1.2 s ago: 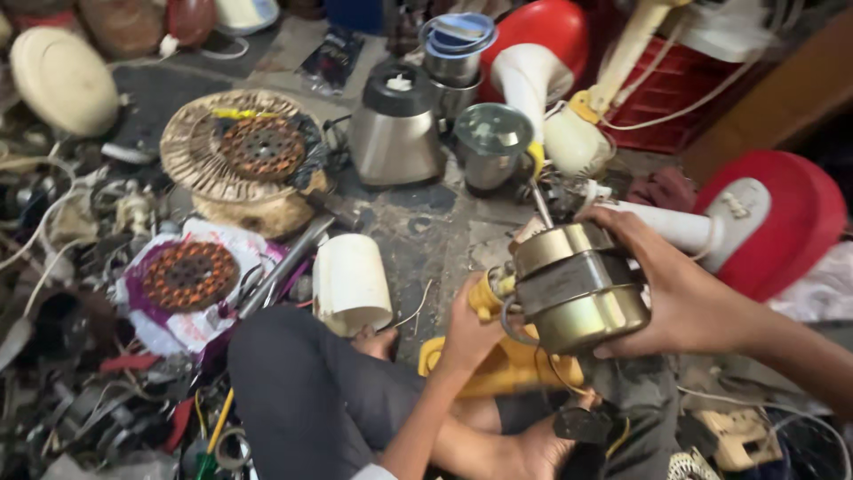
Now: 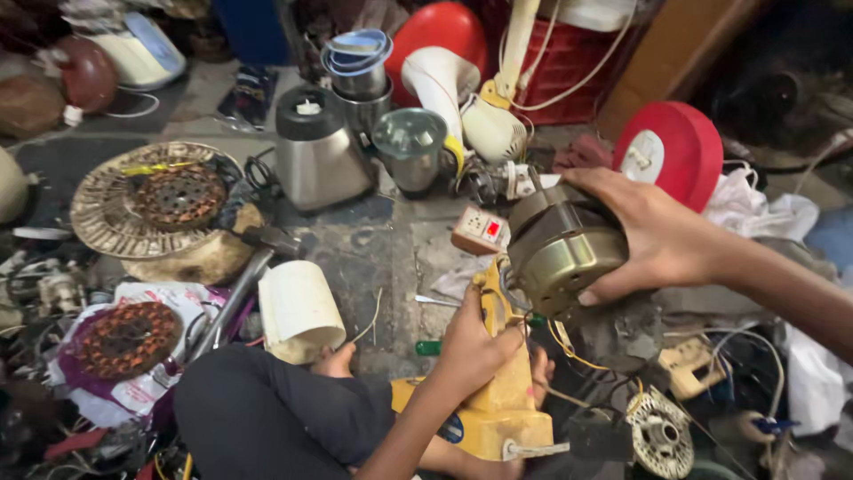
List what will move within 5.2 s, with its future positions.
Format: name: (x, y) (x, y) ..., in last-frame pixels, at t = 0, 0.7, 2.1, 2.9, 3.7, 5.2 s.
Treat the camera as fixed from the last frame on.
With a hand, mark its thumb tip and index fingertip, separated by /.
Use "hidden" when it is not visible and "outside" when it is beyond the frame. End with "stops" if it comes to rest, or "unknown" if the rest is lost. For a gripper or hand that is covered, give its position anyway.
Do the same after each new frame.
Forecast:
metal fan motor with yellow plastic stand: (546, 280) (565, 302) (466, 243) (470, 249) (454, 255) (459, 242)
left hand: (517, 327)/(490, 284) (542, 359)/(531, 339) (473, 297)/(454, 282) (475, 310)/(453, 285) (460, 305)/(442, 288) (450, 289)/(432, 265)
right hand: (592, 298)/(569, 173) (606, 326)/(591, 192) (467, 248)/(448, 145) (485, 246)/(444, 140) (472, 269)/(420, 170) (479, 257)/(450, 141)

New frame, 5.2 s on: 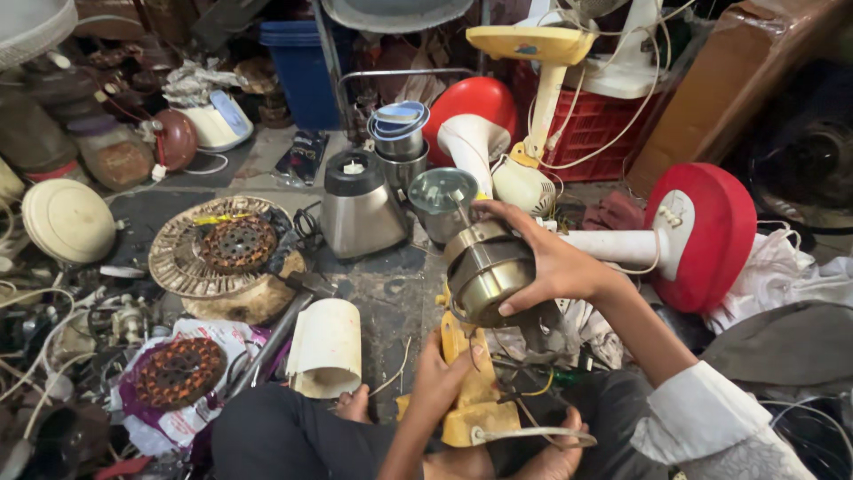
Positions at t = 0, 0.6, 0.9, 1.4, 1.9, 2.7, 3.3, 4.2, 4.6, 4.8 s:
metal fan motor with yellow plastic stand: (489, 296) (466, 309) (456, 308) (442, 313) (439, 309) (445, 313) (443, 317) (462, 331) (439, 301) (432, 290)
left hand: (480, 343)/(463, 318) (473, 359)/(460, 339) (463, 358)/(452, 337) (453, 357)/(444, 336) (450, 357)/(442, 338) (452, 363)/(443, 341) (449, 362)/(440, 339) (420, 294)/(453, 254) (402, 259)/(427, 232) (393, 248)/(415, 225)
right hand: (508, 313)/(481, 203) (480, 320)/(442, 209) (462, 320)/(423, 215) (445, 325)/(403, 240) (439, 322)/(400, 239) (448, 330)/(407, 244) (446, 332)/(409, 245) (471, 353)/(432, 250) (475, 277)/(474, 240) (468, 246)/(462, 232)

